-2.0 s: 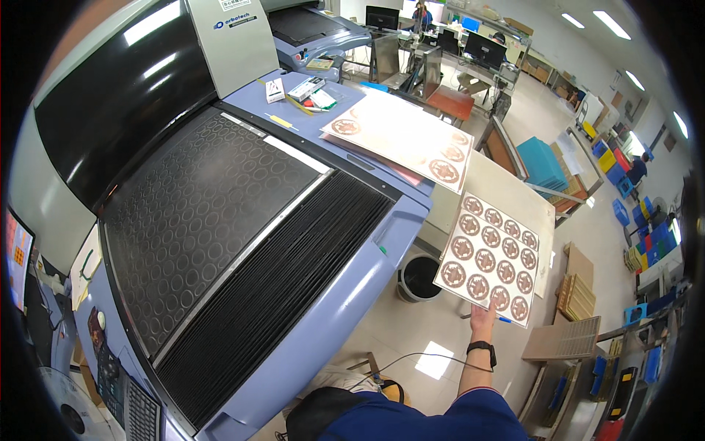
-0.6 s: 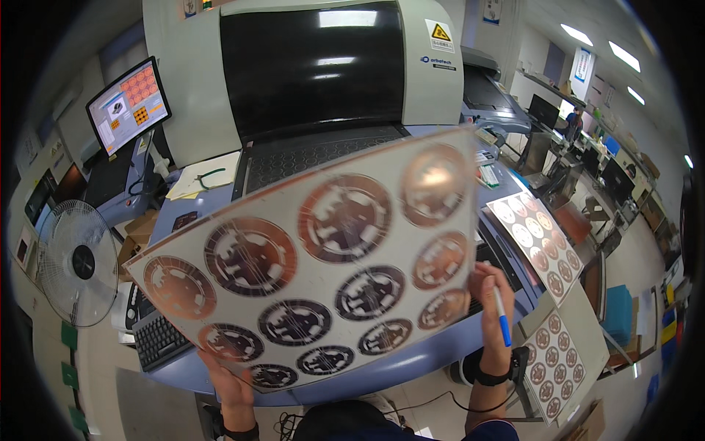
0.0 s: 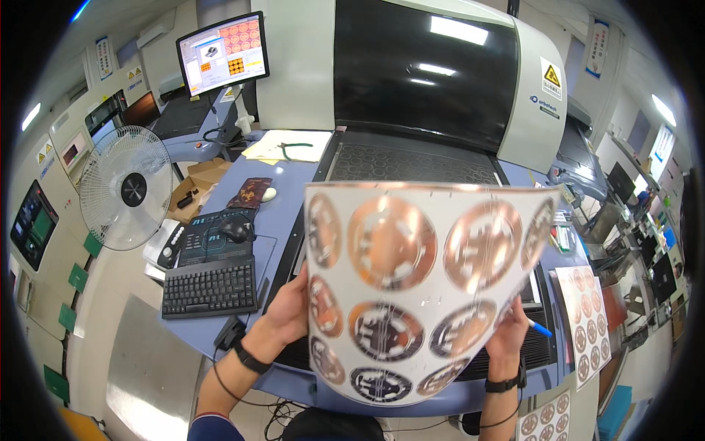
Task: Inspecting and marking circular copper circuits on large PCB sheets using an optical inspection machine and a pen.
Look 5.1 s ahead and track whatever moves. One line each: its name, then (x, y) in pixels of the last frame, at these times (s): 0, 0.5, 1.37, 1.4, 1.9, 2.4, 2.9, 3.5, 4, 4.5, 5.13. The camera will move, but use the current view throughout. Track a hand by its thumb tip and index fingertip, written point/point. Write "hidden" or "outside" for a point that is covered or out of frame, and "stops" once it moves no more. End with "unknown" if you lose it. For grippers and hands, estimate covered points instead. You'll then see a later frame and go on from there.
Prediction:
white PCB sheet with twelve copper circles: (416, 309) (389, 229) (379, 241) (379, 241) (379, 241) (379, 241) (379, 241) hidden hidden hidden hidden
white pen with blue cap: (533, 324) (454, 296) (451, 313) (451, 313) (448, 310) (369, 334) (361, 338) (349, 327) (345, 318) (341, 309) (339, 309)
left hand: (305, 262)/(337, 265) (348, 278)/(340, 255) (311, 323)/(297, 292) (301, 324)/(286, 293) (221, 309)/(211, 301) (348, 319)/(350, 304) (347, 323)/(349, 316) (336, 321)/(342, 314) (333, 314)/(337, 306) (331, 312)/(332, 303) (326, 310)/(327, 301)
right hand: (520, 297)/(503, 282) (448, 286)/(456, 272) (445, 306)/(453, 290) (445, 306)/(454, 290) (442, 303)/(448, 295) (354, 317)/(356, 310) (348, 324)/(349, 316) (340, 323)/(341, 318) (339, 319)/(342, 317) (330, 318)/(338, 316) (331, 317)/(336, 316)

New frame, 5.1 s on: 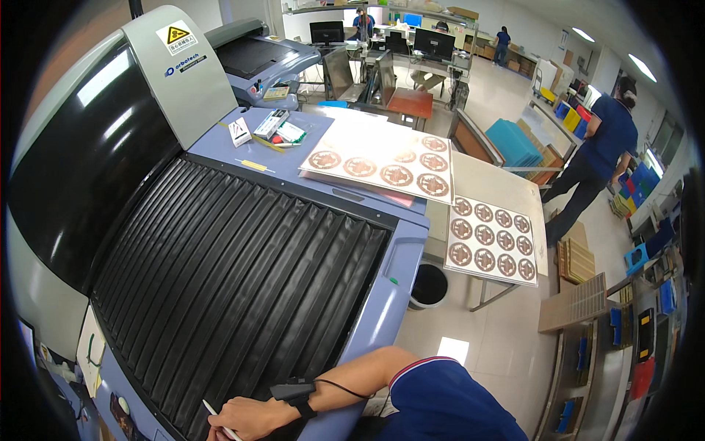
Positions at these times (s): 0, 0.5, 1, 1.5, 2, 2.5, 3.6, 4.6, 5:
white pen with blue cap: (222, 424) (224, 424) (218, 408) (201, 409) (175, 418) hidden (215, 375) (232, 339) (229, 340)
left hand: (222, 433)/(215, 427) (221, 432)/(214, 425) (228, 436)/(233, 433) (214, 429)/(225, 435) (183, 427)/(194, 431) (185, 425)/(186, 429) (217, 418)/(208, 418) (206, 405)/(204, 407) (212, 409)/(208, 409)
right hand: (227, 435)/(229, 428) (228, 434)/(229, 427) (224, 412)/(194, 385) outside (216, 423)/(184, 407) (194, 418)/(169, 405) (211, 377)/(203, 371) (231, 340)/(217, 337) (232, 341)/(217, 339)

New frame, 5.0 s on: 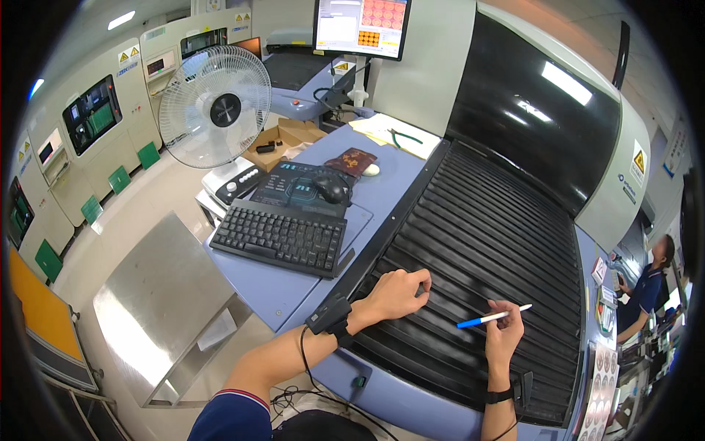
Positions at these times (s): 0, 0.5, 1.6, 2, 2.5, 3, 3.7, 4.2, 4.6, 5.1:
white PCB sheet with twelve copper circles: hidden (490, 196) (420, 310) (408, 313) (405, 312) (411, 314) (156, 289) (152, 347) (169, 342) (169, 342)
white pen with blue cap: (495, 316) (507, 316) (509, 415) (487, 405) (485, 412) (487, 414) hidden hidden hidden outside
left hand: (426, 295)/(422, 288) (414, 265)/(408, 262) (305, 329)/(301, 308) (285, 327)/(280, 308) (278, 326)/(274, 308) (285, 327)/(281, 308) (165, 346)/(166, 332) (179, 376)/(185, 374) (181, 362)/(188, 359) (282, 263)/(289, 262)
right hand: (493, 320)/(496, 306) (504, 316)/(509, 302) (517, 405)/(500, 381) (470, 390)/(469, 389) (467, 395)/(467, 397) (465, 401)/(465, 403) (442, 373)/(434, 365) (431, 385)/(422, 374) outside outside

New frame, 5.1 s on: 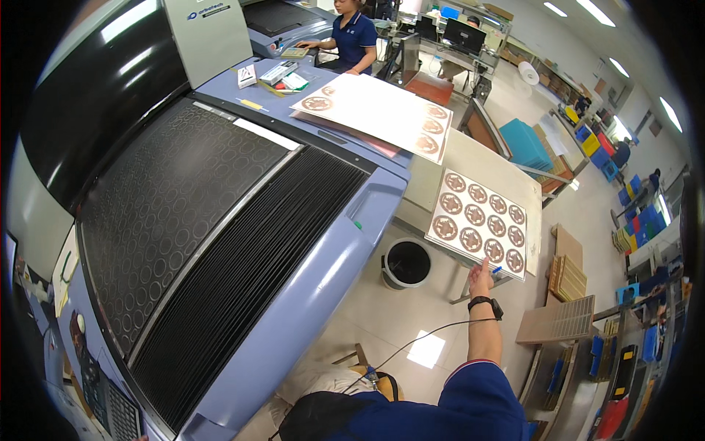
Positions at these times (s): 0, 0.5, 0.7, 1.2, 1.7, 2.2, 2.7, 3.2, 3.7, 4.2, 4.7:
white PCB sheet with twelve copper circles: (485, 220) (470, 223) (497, 219) (443, 104) (133, 242) (123, 259) (134, 254) (128, 262) stops
white pen with blue cap: (492, 271) (496, 268) (527, 249) (514, 297) (197, 228) (223, 234) (225, 248) (227, 240) (224, 242) (226, 241) (178, 336)
left hand: outside/(133, 440) (132, 371)/(142, 371) (141, 366)/(151, 367) (168, 373)/(168, 364) (144, 338)/(131, 327) (153, 348)/(134, 335) unknown
right hand: (486, 257)/(480, 264) (486, 258)/(484, 255) (518, 246)/(520, 243) (490, 250)/(492, 224) (177, 239)/(176, 234) (211, 240)/(205, 220) (211, 249)/(205, 225) (214, 240)/(208, 222) (213, 246)/(211, 227) (214, 247)/(209, 226) (162, 336)/(153, 328)

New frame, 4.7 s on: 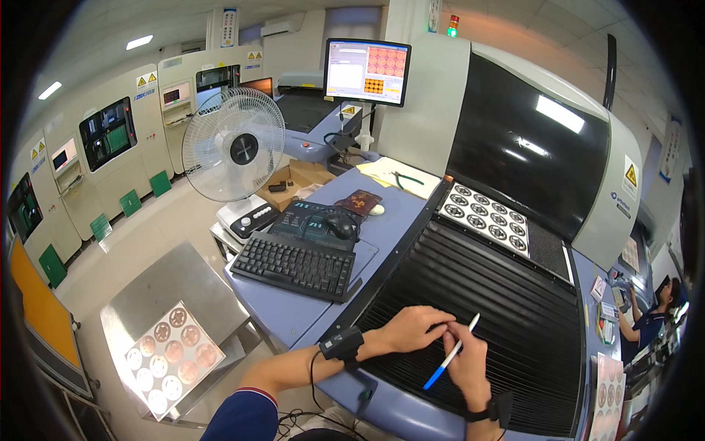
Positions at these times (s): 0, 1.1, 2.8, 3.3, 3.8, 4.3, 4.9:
white pen with blue cap: (452, 353) (428, 354) (468, 361) (477, 354) (468, 360) (425, 338) (422, 334)
left hand: (442, 330)/(447, 319) (420, 333)/(423, 328) (451, 337)/(450, 331) (457, 332)/(454, 328) (455, 337)/(454, 330) (418, 326)/(420, 317) (408, 322)/(409, 312)
right hand: (447, 337)/(451, 327) (429, 344)/(433, 340) (460, 341)/(460, 333) (464, 335)/(467, 324) (457, 340)/(462, 333) (424, 345)/(429, 338) (420, 342)/(426, 338)

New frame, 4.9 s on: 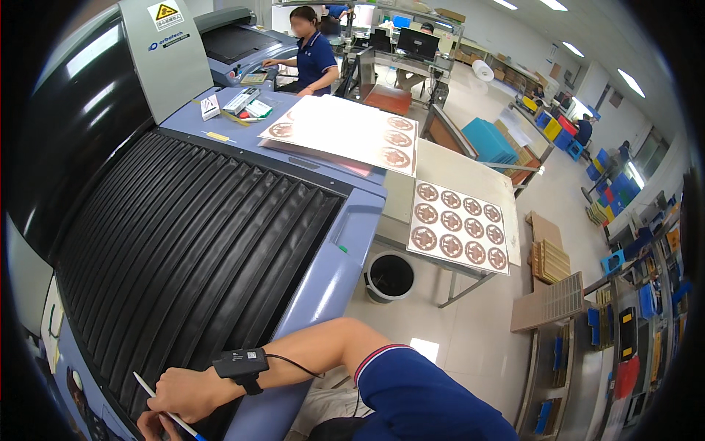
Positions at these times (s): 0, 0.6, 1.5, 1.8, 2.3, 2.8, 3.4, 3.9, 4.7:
white PCB sheet with twelve copper circles: hidden hidden hidden hidden hidden (74, 237) (74, 237) (118, 300) (153, 423)
white pen with blue cap: (167, 411) (173, 412) (178, 411) (172, 410) (172, 409) (155, 359) (149, 344) (161, 323) (265, 317)
left hand: (162, 415)/(152, 410) (167, 415)/(156, 411) (169, 413)/(159, 409) (162, 414)/(153, 409) (147, 414)/(144, 418) (119, 415)/(120, 420) (125, 414)/(114, 414) (105, 428)/(98, 410) outside
right hand: (177, 413)/(172, 406) (178, 414)/(175, 407) (179, 413)/(174, 407) (173, 412)/(171, 407) (175, 408)/(170, 403) (148, 349)/(143, 344) (152, 329)/(131, 320) (163, 326)/(153, 304) (238, 344)/(237, 342)

